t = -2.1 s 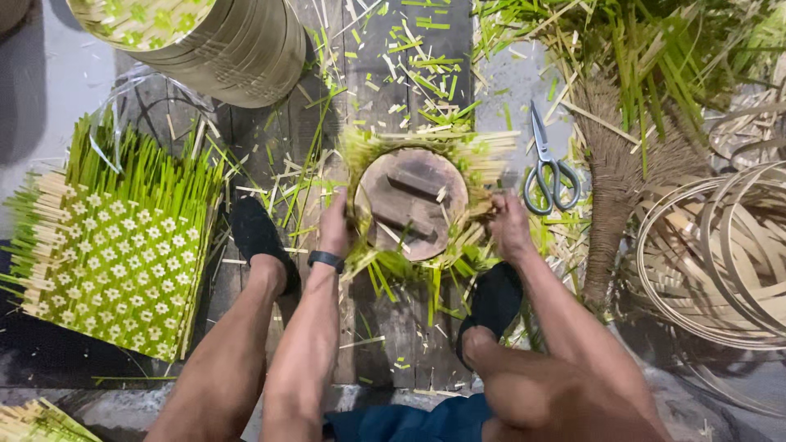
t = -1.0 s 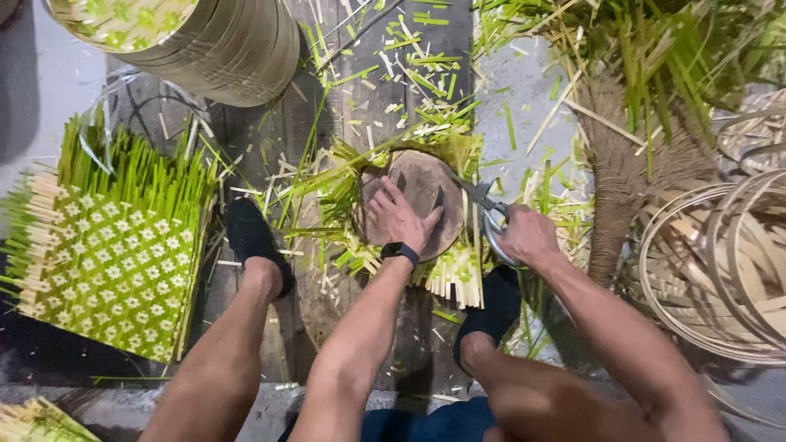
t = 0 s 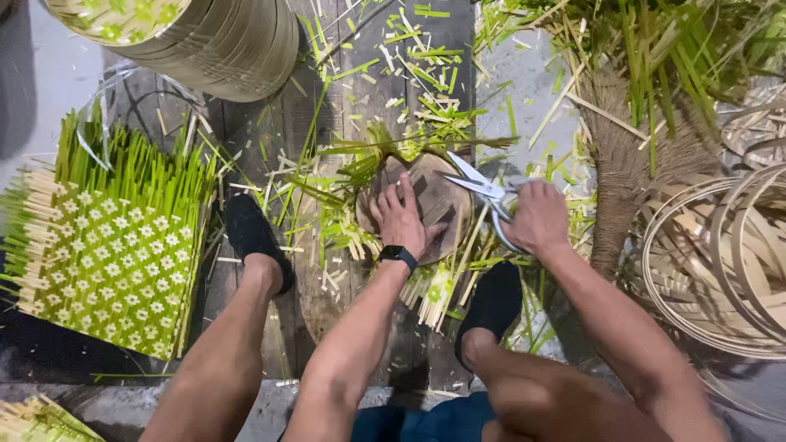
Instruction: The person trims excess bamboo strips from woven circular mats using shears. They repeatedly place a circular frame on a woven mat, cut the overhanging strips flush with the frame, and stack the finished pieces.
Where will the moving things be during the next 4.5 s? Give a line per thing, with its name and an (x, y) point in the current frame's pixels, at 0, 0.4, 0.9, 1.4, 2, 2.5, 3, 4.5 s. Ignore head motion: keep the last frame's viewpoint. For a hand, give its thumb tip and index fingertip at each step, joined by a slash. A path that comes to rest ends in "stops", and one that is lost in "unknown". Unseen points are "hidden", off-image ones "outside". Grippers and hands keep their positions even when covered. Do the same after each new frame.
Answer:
grey-handled metal shears: (494, 195) (500, 192) (479, 175) (473, 172) (482, 175) (503, 186) (491, 179) (492, 179)
left hand: (443, 226)/(400, 170) (433, 227)/(415, 173) (419, 243)/(429, 184) (410, 240)/(438, 195) (447, 220)/(406, 184) (440, 246)/(426, 190) (433, 252)/(439, 203) (440, 257)/(445, 205)
right hand: (502, 216)/(527, 194) (507, 209)/(527, 194) (497, 191)/(515, 171) (491, 184)/(507, 164) (496, 188)/(512, 171) (519, 193)/(528, 180) (504, 195)/(518, 174) (517, 181)/(520, 166)

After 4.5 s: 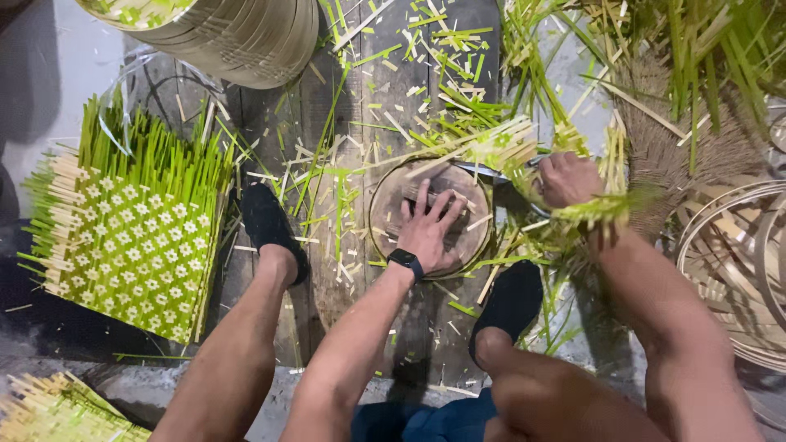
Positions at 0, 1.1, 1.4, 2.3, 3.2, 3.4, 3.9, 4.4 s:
grey-handled metal shears: (513, 176) (484, 172) (500, 173) (537, 168) (552, 159) stops
round wooden mold with two handles: (430, 217) (428, 221) (429, 225) (433, 233) (448, 234) (442, 226) stops
round woven bamboo tray: (430, 217) (428, 221) (429, 225) (433, 235) (449, 234) (443, 226) stops
left hand: (457, 255)/(463, 201) (464, 237)/(426, 182) (459, 244)/(431, 187) (455, 240)/(435, 190) (457, 185)/(438, 163) (402, 201)/(390, 199) (396, 210)/(382, 208) (396, 252)/(395, 260)
right hand: (538, 177)/(541, 162) (523, 185)/(527, 172) (530, 167)/(536, 168) (540, 199)/(565, 173) (494, 218)/(501, 220) (493, 220)/(502, 211) (545, 141)/(542, 147) (495, 239)/(500, 238)

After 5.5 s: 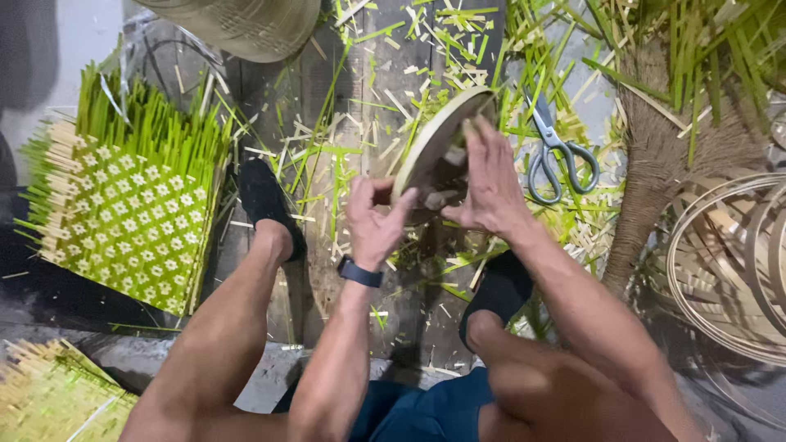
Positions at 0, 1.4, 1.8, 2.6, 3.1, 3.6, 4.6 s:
round wooden mold with two handles: (450, 160) (424, 165) (424, 165) (424, 165) (424, 165) (439, 164) (454, 153)
round woven bamboo tray: (438, 142) (416, 154) (426, 144) outside outside hidden hidden
left hand: (407, 196)/(389, 190) (352, 191)/(370, 183) (387, 216)/(393, 190) outside outside (218, 216)/(158, 184) (333, 231)/(341, 220)
right hand: (446, 211)/(473, 129) (482, 227)/(479, 218) (483, 227)/(482, 220) (480, 228)/(481, 225) (480, 227)/(480, 221) (487, 200)/(484, 211) (497, 188)/(496, 205)

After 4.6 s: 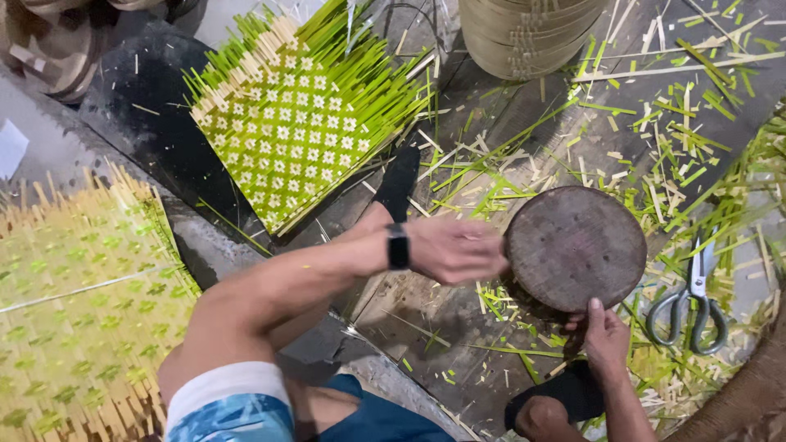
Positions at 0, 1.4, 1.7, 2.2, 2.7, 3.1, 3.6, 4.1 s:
round wooden mold with two handles: (575, 249) (592, 262) (597, 258) (580, 248) hidden hidden hidden hidden
green flower-patterned woven mat: (295, 123) (296, 144) (297, 138) (315, 39) (612, 277) (627, 254) (627, 254) (599, 246)
left hand: (459, 257)/(474, 253) (291, 202)/(251, 204) (286, 191)/(255, 204) (189, 3)/outside (512, 222)/(507, 208) (523, 230)/(548, 213) (621, 363)/(664, 377) (564, 264)/(557, 235)
right hand: (592, 302)/(578, 314) (612, 302)/(592, 318) (613, 296)/(593, 318) (655, 292)/(647, 304) (671, 334)/(661, 324) (737, 361)/(737, 355) (591, 297)/(644, 287) (584, 294)/(645, 294)

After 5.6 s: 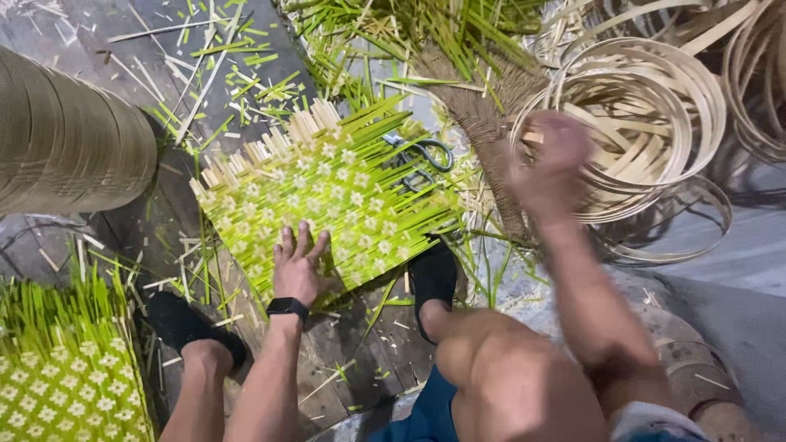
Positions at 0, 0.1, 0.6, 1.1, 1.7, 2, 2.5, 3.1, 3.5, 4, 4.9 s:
thin bamboo hoop: hidden (591, 153) (353, 155) (269, 219) (278, 214) (246, 175) (322, 326) (308, 281) (284, 258) (276, 240) (295, 223)
left hand: (334, 283)/(327, 234) (335, 281)/(326, 232) (222, 197)/(258, 186) (160, 244)/(184, 247) (175, 237)/(196, 257) (218, 256)/(233, 229) (207, 230)/(248, 280) (222, 239)/(257, 248) (187, 238)/(210, 254) (172, 250)/(195, 260) (247, 254)/(232, 245)
right hand: (502, 158)/(527, 131) (554, 151)/(574, 138) (466, 234)/(435, 227) (319, 123)/(320, 161) (341, 119)/(366, 155) (337, 123)/(340, 140) (245, 282)/(223, 281) (265, 216)/(263, 196) (314, 173)/(308, 182) (329, 168)/(331, 182) (342, 193)/(345, 184)

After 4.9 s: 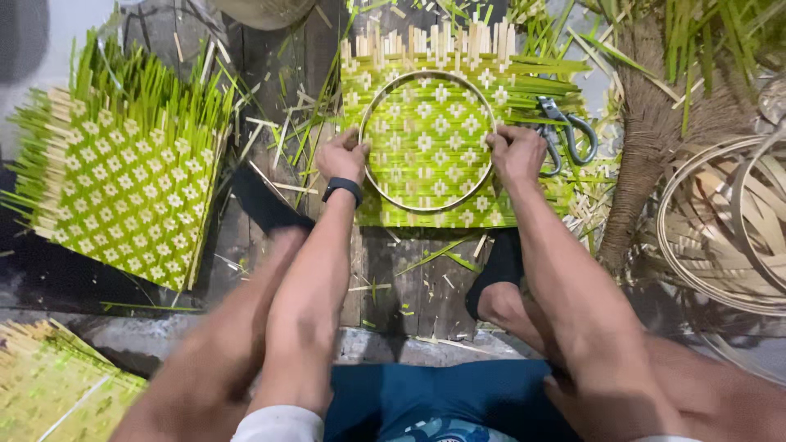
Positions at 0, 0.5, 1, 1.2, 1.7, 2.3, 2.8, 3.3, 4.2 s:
green flower-patterned woven mat: (432, 135) (432, 135) (432, 135) (432, 135) (432, 122) (435, 114) (434, 129) (434, 135) (435, 127)
left hand: (365, 148)/(354, 132) (364, 150)/(355, 141) (362, 153)/(356, 145) (397, 105)/(390, 83) (422, 76)/(419, 78) (425, 76)/(419, 81) (428, 75)/(417, 90) (423, 80)/(410, 96) (367, 94)/(370, 112)
right hand: (492, 134)/(499, 127) (492, 138)/(498, 135) (492, 140)/(498, 135) (428, 206)/(435, 139) (409, 220)/(405, 165) (447, 101)/(449, 80) (460, 95)/(480, 92) (468, 86)/(471, 94) (402, 203)/(393, 154)

